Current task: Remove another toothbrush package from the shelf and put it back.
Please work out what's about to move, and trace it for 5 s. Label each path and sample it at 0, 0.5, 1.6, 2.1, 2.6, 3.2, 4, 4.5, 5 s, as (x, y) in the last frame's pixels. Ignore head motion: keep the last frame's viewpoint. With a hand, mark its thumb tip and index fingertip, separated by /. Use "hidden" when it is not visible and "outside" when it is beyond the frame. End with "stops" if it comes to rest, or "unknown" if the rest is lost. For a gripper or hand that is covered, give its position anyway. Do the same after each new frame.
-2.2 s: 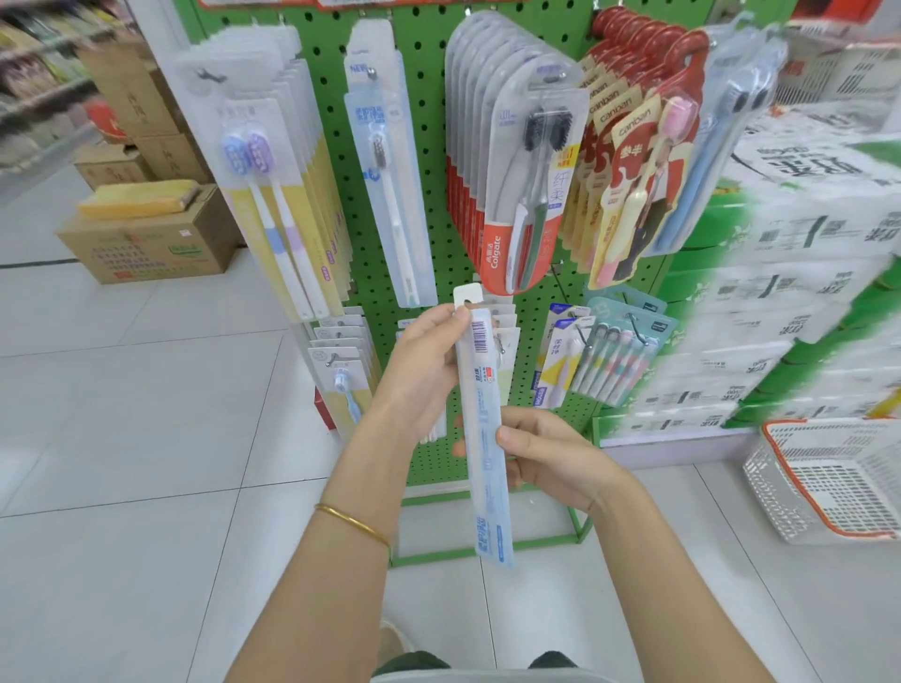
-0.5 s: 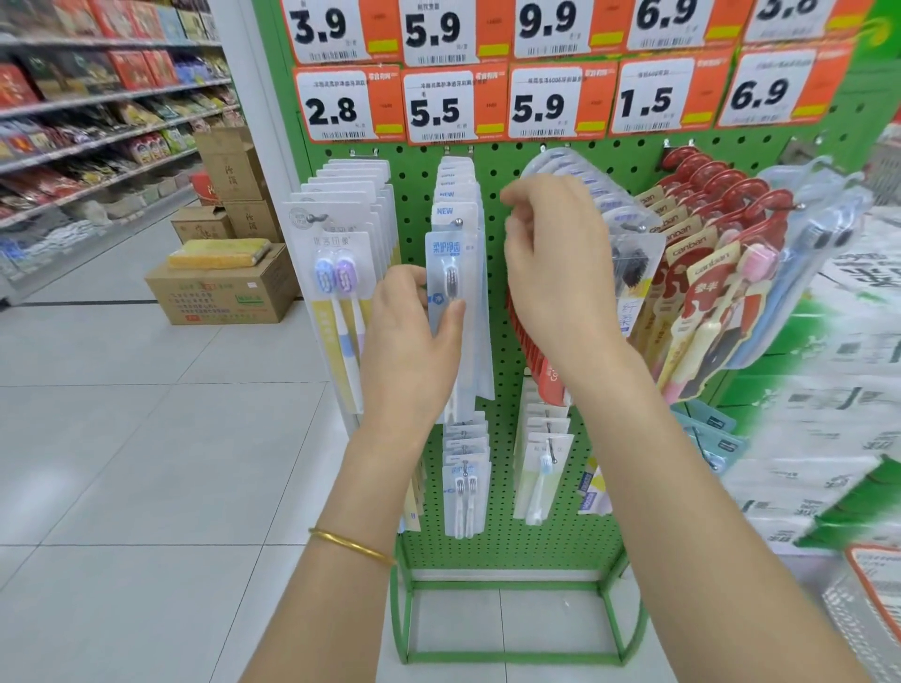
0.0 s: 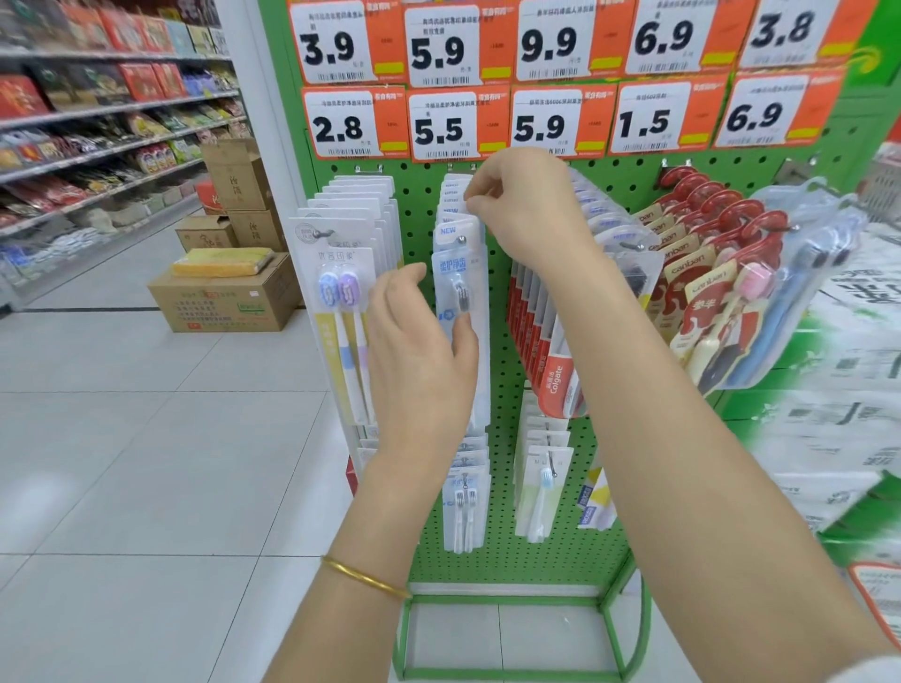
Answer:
pale blue single toothbrush package: hidden (502, 308) (639, 591) (642, 573) (693, 580) (646, 573) (577, 620) (586, 595) (636, 561)
left hand: (458, 314)/(419, 271) (475, 316)/(454, 275) (626, 470)/(627, 506) (661, 568)/(648, 535) outside/(635, 563) (603, 656)/(629, 622) (560, 483)/(567, 504) (587, 538)/(579, 524) (585, 678)/(593, 654)
right hand: (486, 191)/(474, 201) (533, 203)/(524, 211) (654, 556)/(662, 595) (671, 543)/(662, 567) (717, 566)/(722, 598) (655, 560)/(648, 560) (584, 597)/(588, 601) (600, 572)/(598, 575) (652, 550)/(656, 559)

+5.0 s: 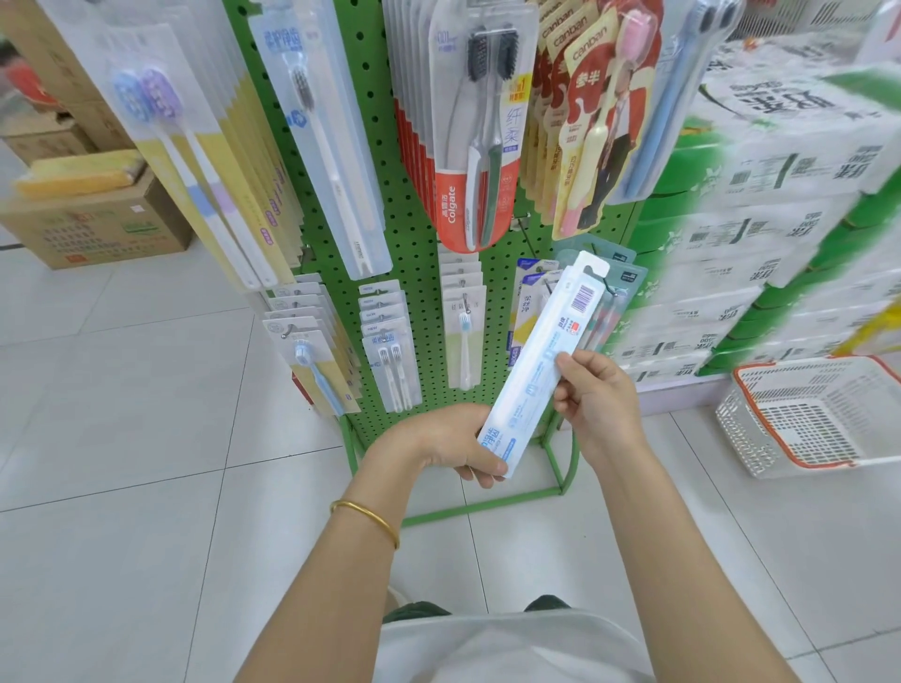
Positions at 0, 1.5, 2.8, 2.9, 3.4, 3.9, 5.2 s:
pale blue single toothbrush package: (542, 366) (346, 171) (335, 133) (325, 129) stops
pale blue single toothbrush package: hidden hidden hidden hidden hidden (353, 93) (528, 369)
left hand: (504, 467)/(510, 449) (302, 131)/(278, 78) (298, 92)/(258, 6) (296, 89)/outside (289, 87)/outside (293, 93)/(263, 3) (518, 266)/(517, 288)
right hand: (556, 356)/(558, 360) (342, 105)/(351, 130) (355, 46)/(349, 47) outside outside outside (541, 331)/(546, 357)

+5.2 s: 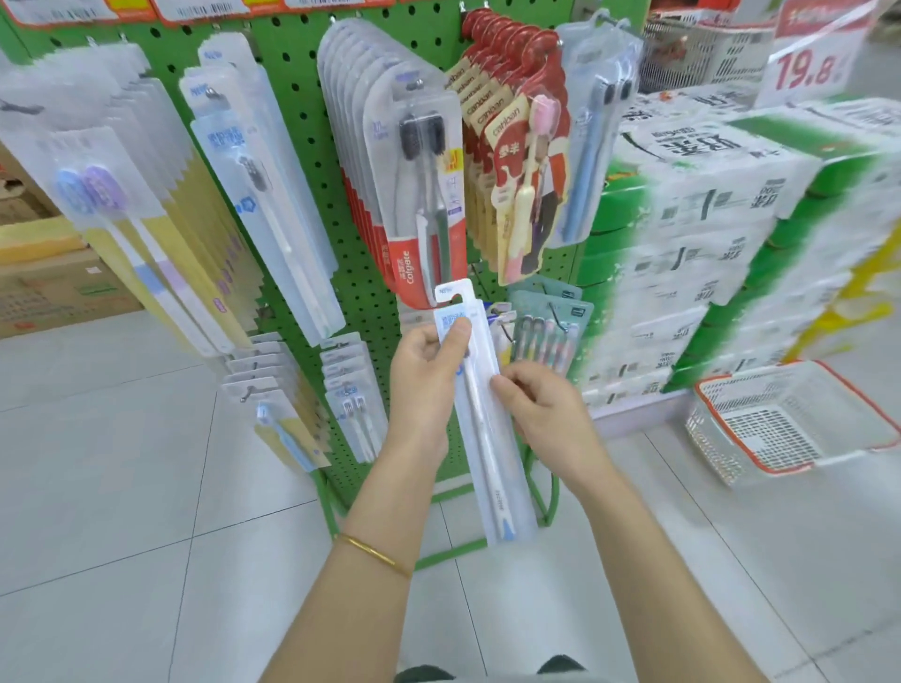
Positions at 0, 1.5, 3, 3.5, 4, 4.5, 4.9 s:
pale blue single toothbrush package: (483, 415) (525, 382) (349, 259) (289, 236) (291, 222) (281, 206) (275, 208)
left hand: (464, 319)/(465, 339) (494, 471)/(508, 436) (274, 183)/(278, 190) (236, 155)/(221, 150) (239, 162)/(219, 144) (245, 162)/(224, 136) (248, 175)/(176, 119)
right hand: (493, 376)/(499, 403) (531, 375)/(535, 382) (310, 286)/(365, 263) (246, 242)/(311, 234) (258, 231)/(309, 220) (278, 16)/(249, 23) (251, 35)/(245, 44)

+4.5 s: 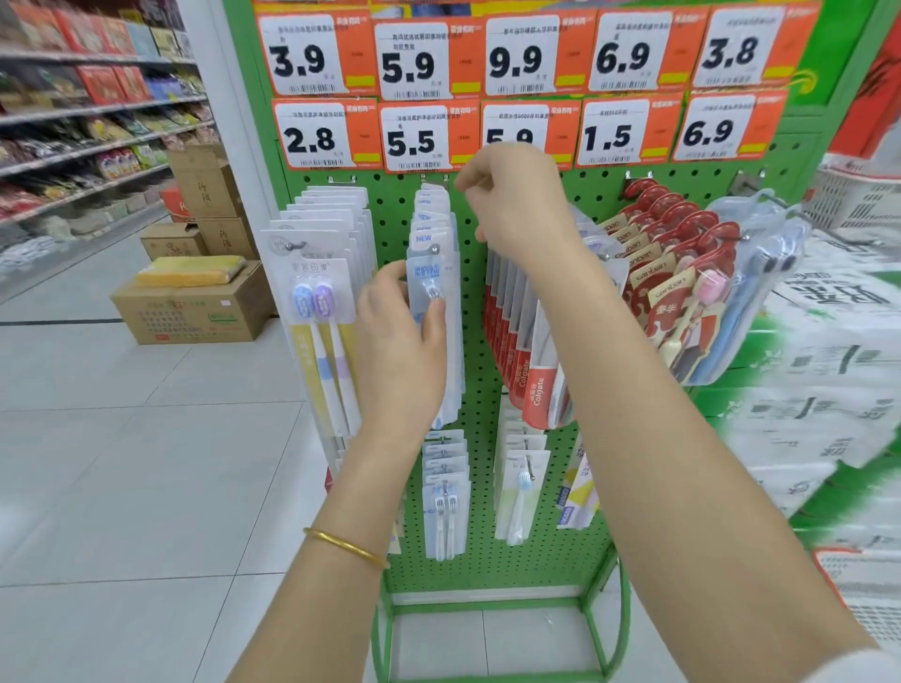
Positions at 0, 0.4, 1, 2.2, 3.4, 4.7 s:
pale blue single toothbrush package: hidden hidden (484, 293) (611, 564) (671, 526) (530, 517)
left hand: (435, 293)/(421, 269) (435, 304)/(393, 256) (447, 303)/(424, 253) (590, 427)/(585, 429) (620, 637)/(625, 535) (507, 377)/(526, 385)
right hand: (490, 187)/(461, 186) (456, 190)/(446, 193) (519, 196)/(514, 192) (616, 531)/(631, 571) (685, 508)/(662, 521) (514, 525)/(498, 491)

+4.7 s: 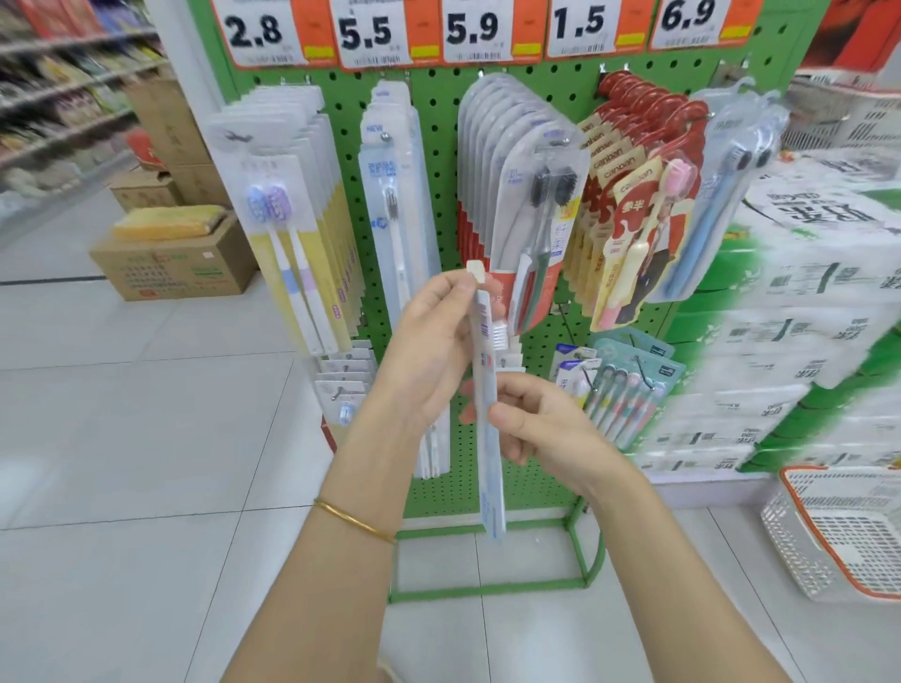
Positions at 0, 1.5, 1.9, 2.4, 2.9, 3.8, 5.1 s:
pale blue single toothbrush package: (486, 399) (403, 228) (400, 239) stops
pale blue single toothbrush package: hidden hidden hidden (419, 149) (445, 170) (580, 401) (669, 364)
left hand: (468, 275)/(486, 282) (406, 204)/(366, 148) (408, 196)/(354, 128) (410, 197)/(365, 119) (438, 214)/(418, 154) (572, 292)/(580, 324) (588, 464)/(609, 416)
right hand: (472, 410)/(463, 390) (467, 139)/(442, 122) (414, 64)/(399, 68) (434, 75)/(427, 81) (463, 78)/(483, 81) (590, 376)/(607, 413) (669, 365)/(673, 374)

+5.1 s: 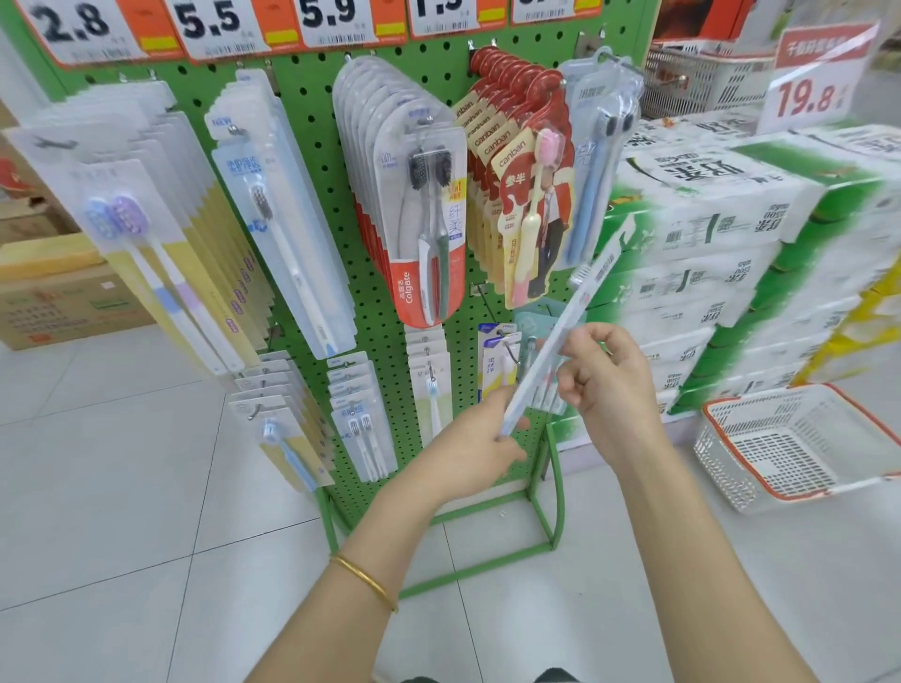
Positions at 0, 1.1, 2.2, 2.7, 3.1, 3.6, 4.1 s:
pale blue single toothbrush package: (566, 328) (391, 359) (288, 236) (281, 217) stops
pale blue single toothbrush package: hidden hidden hidden hidden hidden (326, 183) (396, 310)
left hand: (513, 437)/(528, 387) (325, 234)/(349, 230) (280, 197)/(218, 156) (280, 202)/(213, 147) (290, 203)/(218, 138) (291, 199)/(232, 139) (384, 238)/(379, 220)
right hand: (570, 329)/(574, 336) (362, 374)/(375, 346) (328, 138)/(305, 120) (272, 54)/(270, 58) (289, 59)/(278, 68) (309, 43)/(316, 41) (424, 163)/(428, 185)

